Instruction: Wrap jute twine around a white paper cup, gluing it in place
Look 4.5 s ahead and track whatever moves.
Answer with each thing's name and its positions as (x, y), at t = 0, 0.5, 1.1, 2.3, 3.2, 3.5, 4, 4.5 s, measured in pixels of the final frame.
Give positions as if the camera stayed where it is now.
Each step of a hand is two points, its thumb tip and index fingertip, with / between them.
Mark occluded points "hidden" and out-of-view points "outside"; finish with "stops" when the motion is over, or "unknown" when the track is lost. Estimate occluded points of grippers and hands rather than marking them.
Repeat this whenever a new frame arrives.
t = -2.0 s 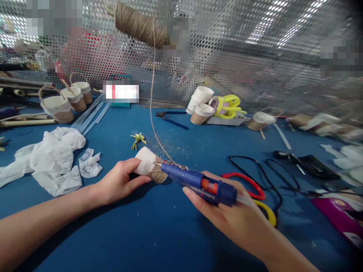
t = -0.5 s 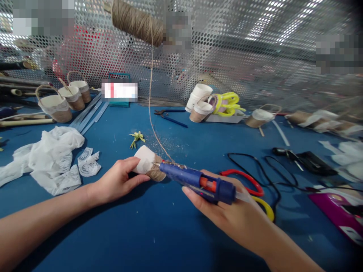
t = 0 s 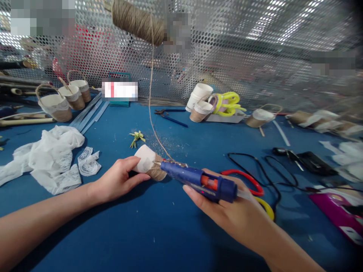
right hand: (191, 186)/(186, 186) (187, 191)/(192, 198) (191, 187)/(187, 186) (191, 183)/(194, 190) (191, 189)/(183, 182) (191, 191)/(183, 185) (194, 185)/(191, 190) (193, 188)/(196, 196)

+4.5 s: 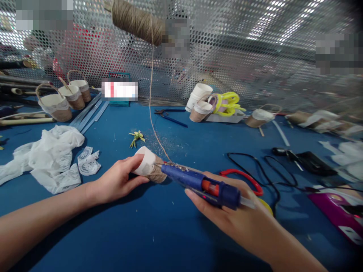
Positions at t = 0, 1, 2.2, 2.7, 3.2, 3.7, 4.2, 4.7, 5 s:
twine-wrapped white paper cup: (150, 165) (150, 165) (151, 164) (151, 164) (152, 164) (152, 165) (151, 168) (153, 171) (155, 178)
blue hot glue gun: (203, 187) (203, 189) (203, 182) (196, 192) (204, 178) (214, 154) (201, 140) (204, 147) (204, 147)
right hand: (192, 187)/(195, 195) (192, 194)/(196, 179) (192, 187)/(186, 187) (190, 194)/(195, 205) (189, 187)/(193, 189) (198, 163)/(198, 166) (198, 140)/(206, 151) (165, 180)/(164, 167) (170, 177)/(173, 182)

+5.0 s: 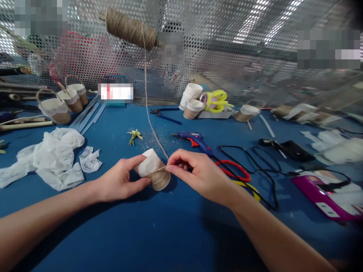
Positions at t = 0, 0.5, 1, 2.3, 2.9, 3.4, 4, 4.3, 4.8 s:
twine-wrapped white paper cup: (154, 169) (157, 175) (158, 178) (159, 170) (163, 165) (162, 167) (162, 168) (161, 166) (156, 174)
small yellow-green flower sprig: (134, 136) (134, 136) (134, 136) (134, 136) (136, 134) (133, 138) (113, 129) (100, 123) (78, 113)
jute twine strand: (149, 119) (149, 120) (149, 120) (149, 117) (150, 111) (150, 111) (150, 111) (150, 111) (149, 113)
left hand: (152, 179)/(153, 173) (152, 186)/(156, 179) (152, 190)/(155, 183) (153, 183)/(155, 175) (140, 141)/(130, 141) (135, 144)/(131, 150) (116, 124)/(116, 125) (145, 154)/(144, 157) (157, 184)/(156, 173)
right hand: (167, 167)/(170, 171) (169, 165)/(171, 171) (171, 166)/(170, 169) (158, 194)/(162, 162) (165, 178)/(166, 159) (163, 180)/(163, 160) (164, 181)/(164, 161) (162, 181)/(163, 157) (166, 178)/(167, 159)

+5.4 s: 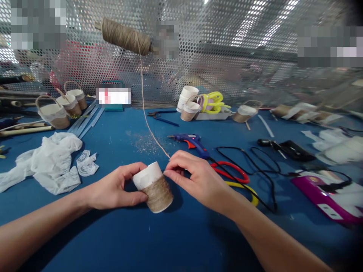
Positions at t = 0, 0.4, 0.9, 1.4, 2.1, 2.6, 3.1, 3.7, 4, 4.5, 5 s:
twine-wrapped white paper cup: (154, 187) (153, 187) (152, 179) (154, 172) (149, 174) (148, 175) (147, 175) (150, 171) (151, 172) (150, 171) (148, 169)
blue hot glue gun: (192, 141) (192, 141) (192, 141) (192, 141) (192, 141) (192, 141) (192, 141) (192, 141) (193, 142) (207, 126) (193, 172)
jute twine strand: (146, 122) (147, 122) (141, 121) (142, 122) (135, 122) stops
left hand: (149, 197)/(152, 184) (148, 198)/(153, 184) (147, 192)/(150, 180) (147, 180)/(149, 175) (151, 179)/(152, 176) (148, 169)/(149, 176) (145, 163)/(144, 174) (144, 179)/(152, 177) (144, 173)/(147, 179) (143, 172)/(144, 179) (144, 167)/(146, 173)
right hand: (166, 170)/(169, 176) (164, 170)/(166, 175) (168, 161)/(167, 152) (158, 186)/(154, 162) (154, 189)/(148, 163) (154, 190)/(148, 164) (154, 189)/(148, 162) (159, 175)/(156, 156) (197, 145)/(199, 143) (198, 139)/(200, 134) (184, 184)/(194, 196)

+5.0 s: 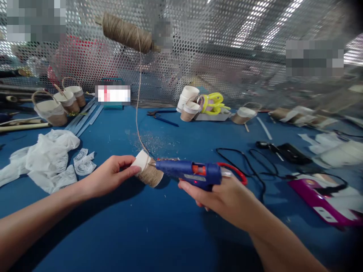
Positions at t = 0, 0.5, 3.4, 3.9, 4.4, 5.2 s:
blue hot glue gun: (193, 174) (192, 178) (191, 185) (189, 188) (196, 179) (199, 176)
left hand: (142, 167)/(145, 173) (142, 168)/(145, 175) (141, 170)/(143, 177) (142, 170)/(142, 179) (141, 172)/(143, 179) (139, 176)/(141, 180)
right hand: (184, 185)/(193, 198) (181, 188)/(185, 194) (185, 192)/(190, 202) (184, 192)/(189, 204) (186, 190)/(189, 197) (187, 186)/(198, 197)

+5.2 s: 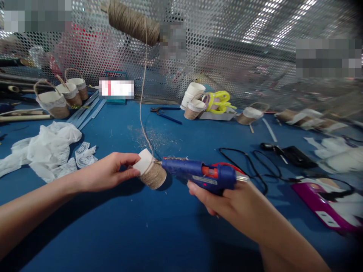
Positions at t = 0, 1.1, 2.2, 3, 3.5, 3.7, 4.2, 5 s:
blue hot glue gun: (203, 175) (203, 178) (202, 180) (201, 179) (203, 170) (201, 169) (204, 170) (196, 185)
right hand: (190, 184)/(200, 195) (189, 190)/(197, 197) (189, 189)/(199, 201) (188, 190)/(198, 201) (189, 180)/(205, 195) (188, 178)/(203, 192) (190, 182)/(204, 197) (187, 195)/(196, 204)

